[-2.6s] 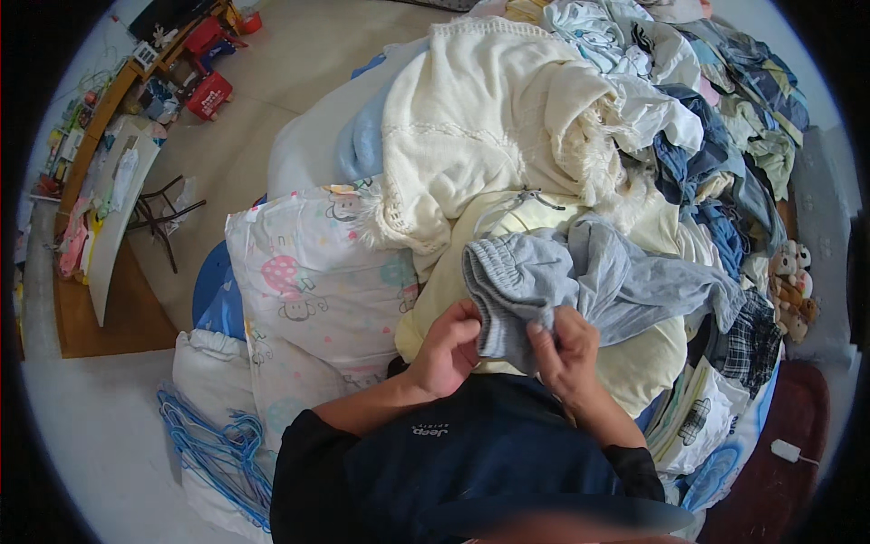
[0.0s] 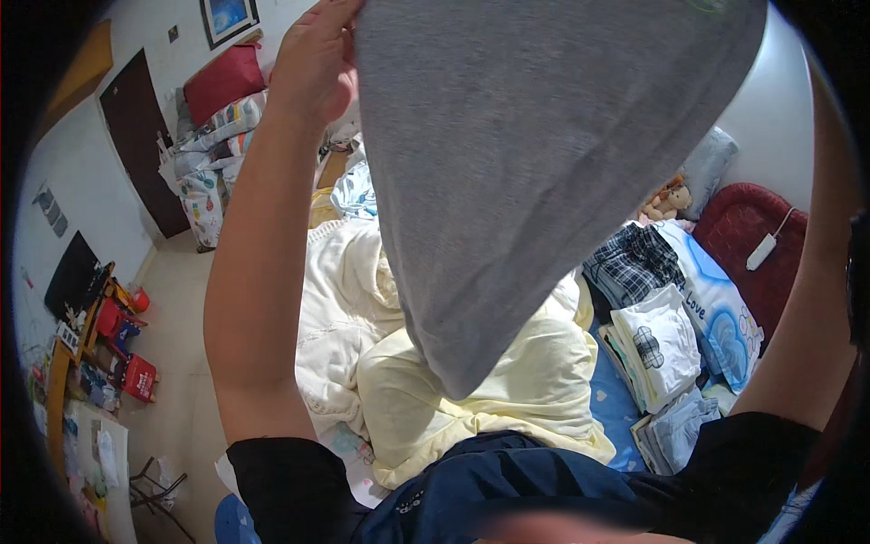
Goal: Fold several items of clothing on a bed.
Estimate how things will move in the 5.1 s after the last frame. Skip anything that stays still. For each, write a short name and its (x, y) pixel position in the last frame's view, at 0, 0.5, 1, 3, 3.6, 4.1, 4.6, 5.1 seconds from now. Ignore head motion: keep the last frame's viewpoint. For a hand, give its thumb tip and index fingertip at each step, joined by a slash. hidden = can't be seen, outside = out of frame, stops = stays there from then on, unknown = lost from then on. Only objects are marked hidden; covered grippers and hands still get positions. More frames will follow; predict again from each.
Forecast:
gray sweatpants: (530, 150) (518, 157) (416, 199) (459, 396) (458, 408) (457, 416) (472, 422) (469, 416)
left hand: outside (316, 32)/outside (311, 74)/(320, 62) (290, 454)/(271, 449) (282, 433)/(278, 449) (275, 500)/(275, 497) (305, 487)/(289, 474) (273, 448)/(257, 428)

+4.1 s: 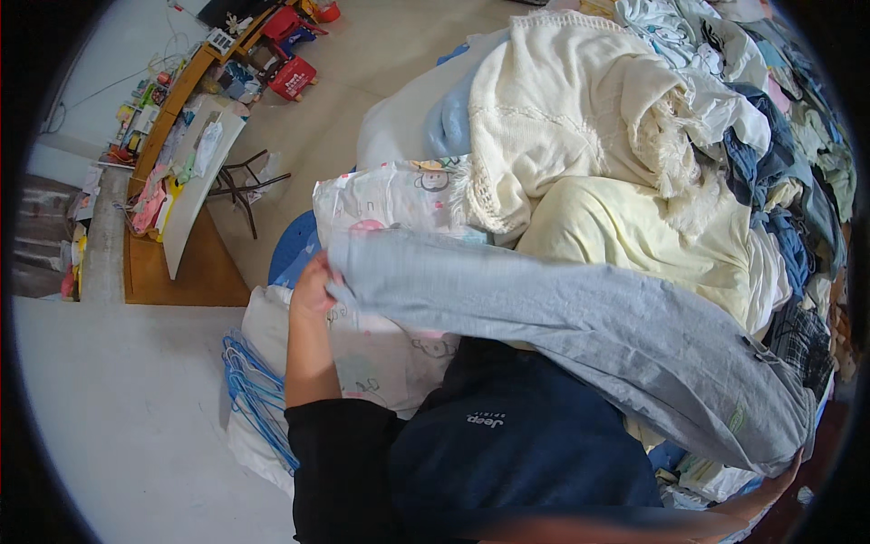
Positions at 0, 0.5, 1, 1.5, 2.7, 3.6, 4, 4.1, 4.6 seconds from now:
gray sweatpants: (598, 324) (599, 336) (605, 332) (616, 323) (601, 310) (584, 293) (585, 289) (579, 290) (577, 296)
left hand: (347, 266)/(349, 264) (390, 264)/(384, 242) (385, 211)/(380, 179) (408, 205)/(413, 191) (428, 266)/(411, 236) (369, 198)/(344, 196) (384, 238)/(365, 217) (366, 227)/(353, 209) (372, 228)/(360, 209)
right hand: (804, 451)/(797, 438) (805, 444)/(797, 433) (799, 446)/(793, 434) (797, 450)/(791, 436) (773, 436)/(772, 422) (774, 434)/(772, 421) (786, 429)/(784, 415) stops

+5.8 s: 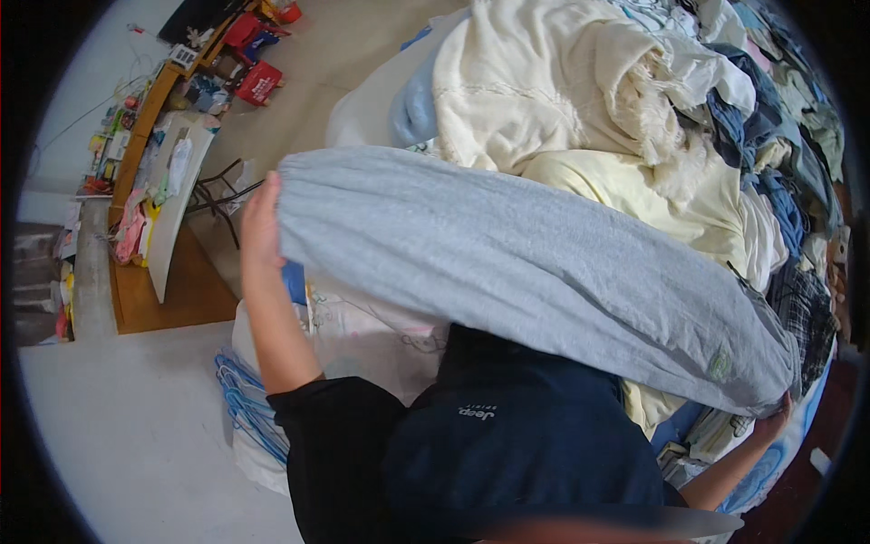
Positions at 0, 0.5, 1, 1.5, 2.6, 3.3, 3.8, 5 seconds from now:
gray sweatpants: (544, 265) (570, 283) (575, 286) (573, 288) (559, 275) (543, 278) (569, 225) (542, 231)
left hand: (279, 175)/(301, 178) (345, 210)/(343, 216) (514, 274)/(507, 260) (498, 253)/(494, 249) (361, 266)/(377, 287) (280, 169)/(297, 165) (302, 161)/(314, 164) (292, 177)/(304, 172)
right hand: (788, 394)/(785, 380) (785, 399)/(782, 384) (785, 400)/(782, 385) (784, 400)/(781, 386) (797, 391)/(791, 381) (824, 374)/(816, 361) (798, 327)/(789, 317) (743, 276)/(766, 253)

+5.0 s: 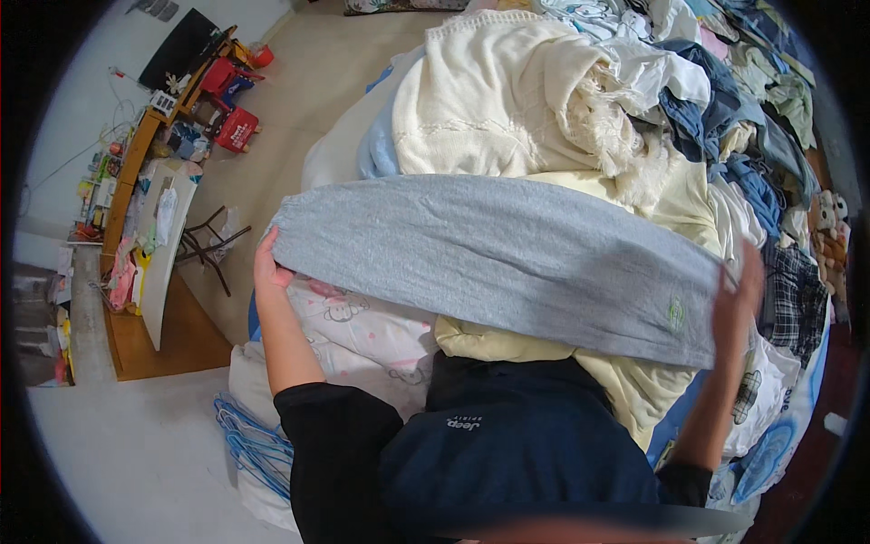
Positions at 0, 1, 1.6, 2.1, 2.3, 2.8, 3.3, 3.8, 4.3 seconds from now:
gray sweatpants: (517, 256) (574, 258) (568, 267) (584, 273) (589, 273) (616, 277) (614, 271) (540, 257) (529, 255)
left hand: (275, 227)/(286, 221) (577, 331)/(592, 292) (474, 257)/(471, 220) (455, 284)/(456, 256) (456, 313)/(457, 288) (548, 302)/(551, 241) (595, 309)/(607, 248) (596, 397)/(605, 373) (403, 259)/(397, 251)
right hand: (718, 267)/(738, 240) (586, 238)/(567, 241) (507, 190)/(493, 197) (537, 244)/(529, 239) (530, 250)/(541, 243) (741, 335)/(736, 342) (763, 313)/(759, 304) (573, 320)/(574, 282) (560, 331)/(577, 283)

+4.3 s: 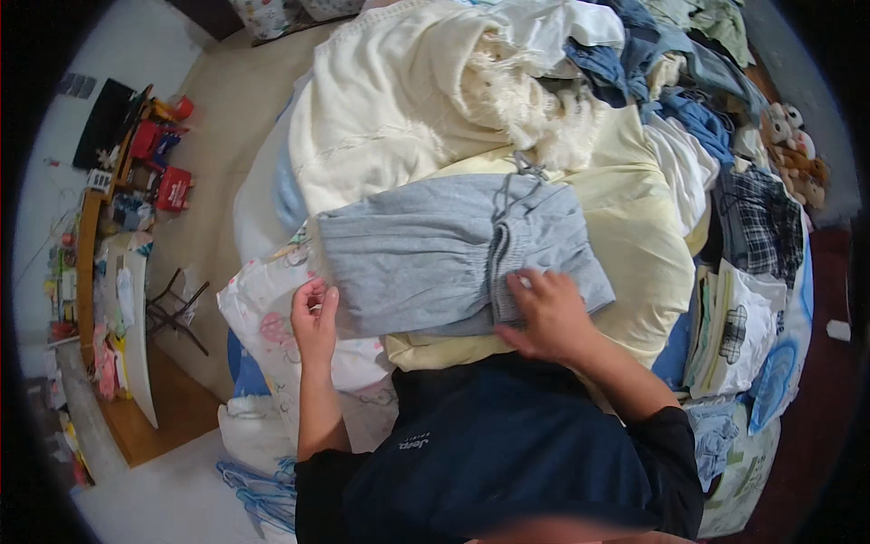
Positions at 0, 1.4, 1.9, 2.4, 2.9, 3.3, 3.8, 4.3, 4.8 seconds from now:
gray sweatpants: (455, 256) (432, 269) (436, 265) (446, 266) (463, 255) (466, 254) (474, 248) (481, 247) (482, 246)
left hand: (335, 290)/(329, 283) (324, 331)/(340, 313) (387, 322)/(399, 302) (408, 333)/(419, 330) (440, 347)/(445, 337) (513, 261)/(517, 224) (531, 311)/(559, 293) (549, 343)/(574, 328) (547, 340)/(571, 325)
right hand: (508, 325)/(513, 271) (313, 250)/(318, 229) (374, 272)/(390, 227) (412, 256)/(406, 234) (558, 230)/(556, 205) (550, 245)/(530, 195) (575, 274)/(566, 258) (590, 266)/(585, 244) (576, 276)/(575, 266)

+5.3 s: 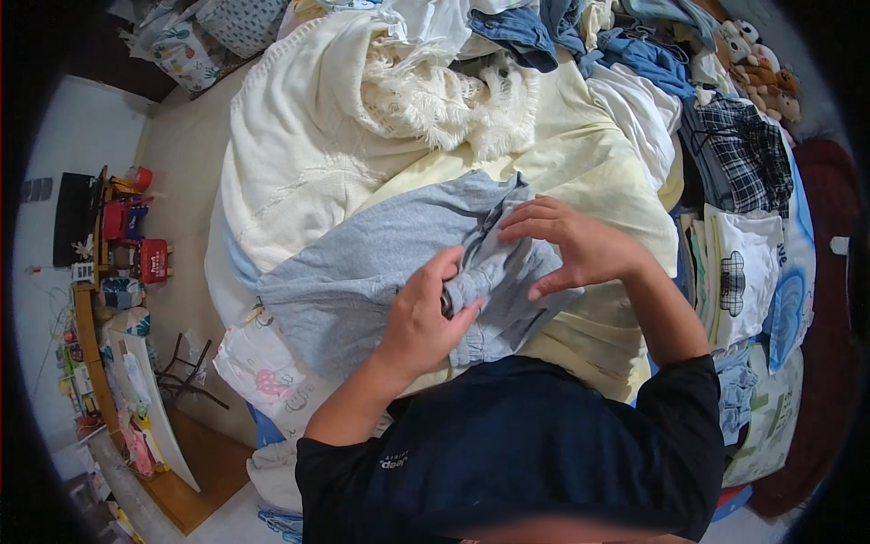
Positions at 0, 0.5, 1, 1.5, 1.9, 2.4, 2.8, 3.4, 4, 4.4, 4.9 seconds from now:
gray sweatpants: (419, 275) (419, 274) (419, 272) (430, 275) (449, 269) (423, 280) (429, 285) (438, 274) (419, 259) (411, 259) (403, 270)
left hand: (477, 304)/(455, 248) (432, 240)/(413, 203) (428, 243)/(423, 211) (530, 185)/(507, 176) (530, 155)/(517, 158) (484, 114)/(490, 117) (395, 332)/(385, 308) (385, 295)/(366, 276) (384, 290)/(381, 280) (387, 292)/(385, 282) (392, 294)/(388, 283)
right hand: (535, 290)/(507, 232) (480, 329)/(471, 271) (514, 308)/(517, 270) (533, 277)/(531, 262) (548, 302)/(541, 265) (550, 277)/(533, 256) (579, 236)/(570, 216) (588, 252)/(580, 227) (556, 239)/(565, 193) (421, 291)/(398, 271) (424, 290)/(413, 274)

